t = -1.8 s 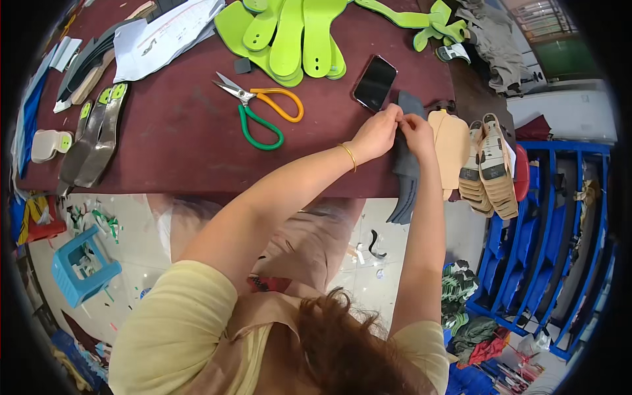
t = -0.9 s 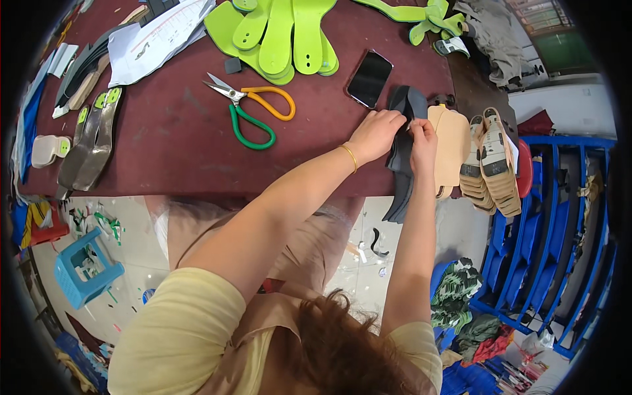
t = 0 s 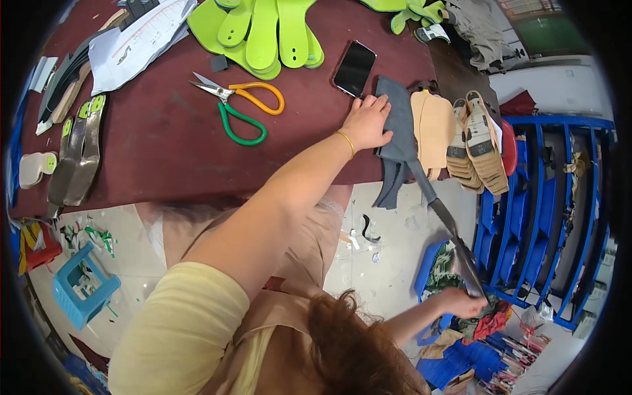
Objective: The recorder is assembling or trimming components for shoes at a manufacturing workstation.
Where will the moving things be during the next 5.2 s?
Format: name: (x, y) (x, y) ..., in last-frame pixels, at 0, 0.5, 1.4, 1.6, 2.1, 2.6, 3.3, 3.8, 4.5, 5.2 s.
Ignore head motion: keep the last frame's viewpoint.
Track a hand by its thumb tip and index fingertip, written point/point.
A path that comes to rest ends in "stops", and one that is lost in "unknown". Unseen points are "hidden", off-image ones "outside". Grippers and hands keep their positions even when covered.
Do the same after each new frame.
gray leather cover piece: (446, 222) (482, 254) (164, 129) stops
lime green insole with white underside: (293, 28) (293, 28) (301, 6) (309, 3) outside (211, 107) (196, 120) (197, 118) (214, 119) (220, 122)
left hand: (390, 133)/(388, 105) (405, 195)/(423, 150) (149, 104)/(130, 97) (251, 80)/(241, 44) (282, 66)/(280, 50) (203, 86)/(241, 80) (187, 86)/(218, 81) (195, 93)/(229, 84) (215, 93)/(250, 86) (221, 93)/(260, 94)
right hand: (487, 294)/(480, 292) (484, 269)/(480, 269) (296, 29)/(324, 23) (290, 21)/(322, 24) outside (269, 162)/(267, 164) (269, 204)/(267, 194) (237, 197)/(233, 186) (250, 235)/(248, 231) (254, 199)/(249, 196)

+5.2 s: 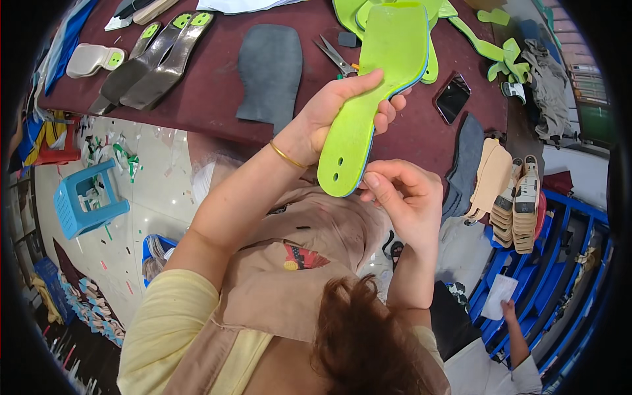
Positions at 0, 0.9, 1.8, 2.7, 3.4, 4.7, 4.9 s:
lime green insole with white underside: (370, 94) (368, 93) (352, 86) (359, 89) (355, 89) (355, 91) (362, 94)
left hand: (374, 69)/(405, 88) (368, 67)/(399, 80) (354, 62)/(394, 73) (363, 63)/(396, 78) (360, 66)/(391, 79) (362, 69)/(395, 78) (368, 70)/(398, 83)
right hand: (371, 176)/(365, 172) (365, 183)/(370, 181) (352, 172)/(345, 191) (375, 177)/(355, 182) (352, 181)/(352, 188) (312, 194)/(307, 202) (364, 172)/(348, 188)

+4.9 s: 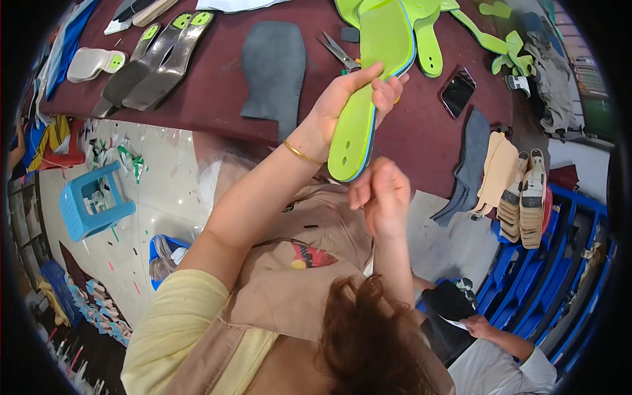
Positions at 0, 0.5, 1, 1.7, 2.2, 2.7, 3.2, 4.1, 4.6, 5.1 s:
lime green insole with white underside: (367, 89) (377, 91) (379, 92) (396, 96) (425, 98) (384, 100) (382, 92) (398, 122) (379, 98) (351, 77)
left hand: (373, 64)/(404, 77) (357, 46)/(391, 62) (375, 52)/(387, 54) (376, 91)/(400, 91) (405, 136)/(406, 89) (346, 78)/(396, 93) (350, 75)/(400, 88) (389, 98)/(417, 100) (347, 69)/(405, 88) (316, 58)/(377, 70)
right hand: (371, 167)/(355, 184) (381, 169)/(363, 178) (346, 183)/(376, 143) (385, 142)/(395, 111) (438, 154)/(427, 120) (499, 103)/(491, 79) (351, 190)/(348, 166) (411, 134)/(415, 132) (386, 192)/(393, 189) (308, 211)/(326, 169)

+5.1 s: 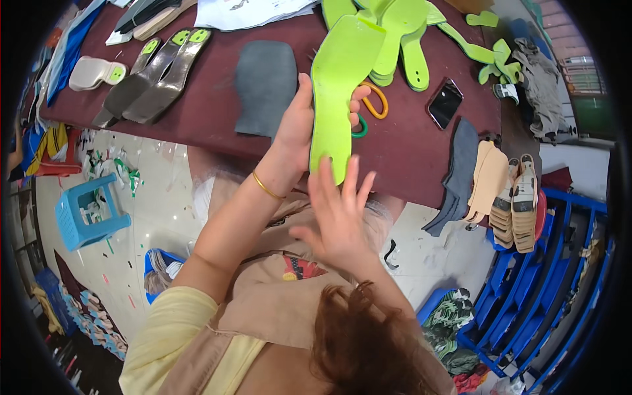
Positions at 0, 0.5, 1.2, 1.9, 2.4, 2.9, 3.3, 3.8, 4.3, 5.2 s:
gray leather cover piece: (265, 89) (265, 89) (265, 89) (265, 89) (276, 106) (308, 99) (317, 140) (315, 153) (315, 153) (297, 156)
lime green insole with white underside: (338, 94) (337, 89) (327, 93) (339, 102) (398, 130) (414, 175) (363, 162) (357, 149) (357, 149) (334, 156)
left hand: (305, 76)/(363, 86) (313, 71)/(368, 78) (326, 77)/(357, 71) (332, 92)/(362, 95) (290, 59)/(277, 60) (295, 84)/(304, 76) (310, 107)/(347, 106) (308, 111)/(347, 110) (308, 114)/(347, 112) (313, 93)/(341, 99)
right hand: (299, 223)/(316, 183) (296, 229)/(305, 195) (326, 198)/(337, 181) (359, 148)/(352, 141) (349, 172)/(343, 144) (347, 211)/(369, 179) (339, 196)/(364, 177) (332, 186)/(360, 165) (331, 186)/(358, 163) (352, 167)/(341, 149)

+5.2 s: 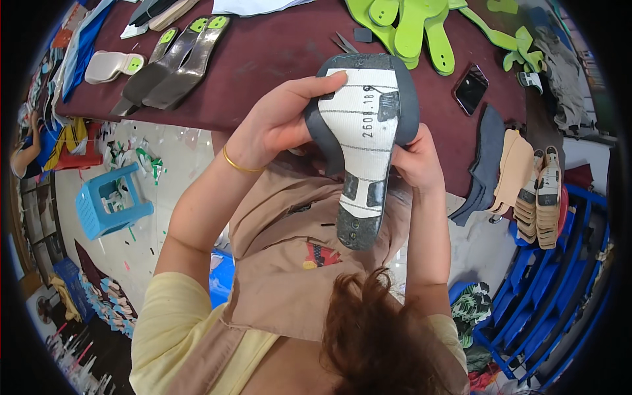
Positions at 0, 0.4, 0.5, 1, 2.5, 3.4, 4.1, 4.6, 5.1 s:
gray leather cover piece: (324, 138) (318, 137) (322, 137) (404, 111) (407, 136) (410, 135) (360, 140) (376, 146) (328, 144)
lime green insole with white underside: (362, 138) (355, 136) (357, 133) (365, 109) (385, 129) (390, 128) (378, 129) (353, 135) (336, 123)
left hand: (339, 73)/(368, 80) (337, 71)/(359, 81) (340, 68)/(360, 78) (356, 103)/(367, 94) (368, 129)/(366, 120) (357, 99)/(360, 114) (358, 105)/(373, 106) (356, 92)/(382, 100) (346, 94)/(357, 89)
right hand: (380, 150)/(369, 131) (394, 138)/(370, 129) (397, 136)/(372, 126) (376, 134)/(375, 119) (394, 136)/(388, 123) (394, 139)/(391, 125) (389, 139)/(378, 123) (373, 125)/(365, 124) (362, 137)/(350, 126)

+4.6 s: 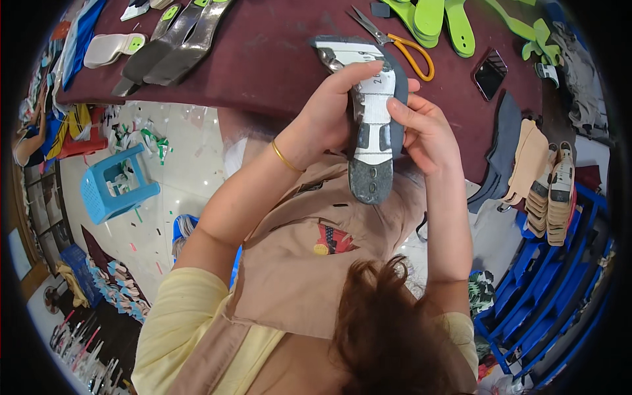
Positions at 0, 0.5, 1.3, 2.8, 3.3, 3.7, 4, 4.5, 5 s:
gray leather cover piece: (397, 123) (345, 120) (294, 81) (327, 123) (331, 59) (342, 74) (342, 83) (372, 83) (334, 78)
lime green insole with white underside: (371, 111) (353, 97) (336, 84) (306, 100) (317, 57) (318, 61) (317, 62) (354, 81) (307, 114)
left hand: (376, 66)/(403, 76) (365, 67)/(375, 64) (357, 120)/(401, 63) (266, 45)/(343, 30) (332, 83)/(335, 90) (351, 63)/(348, 60) (358, 69)/(352, 59) (361, 95)/(350, 75) (345, 101)/(324, 95)
right hand: (393, 101)/(384, 101) (382, 114)/(368, 102) (389, 96)/(401, 114) (318, 184)/(345, 108) (364, 103)/(363, 84) (380, 67)/(386, 61) (386, 88)/(390, 83) (409, 96)/(411, 85) (389, 112)/(387, 107)

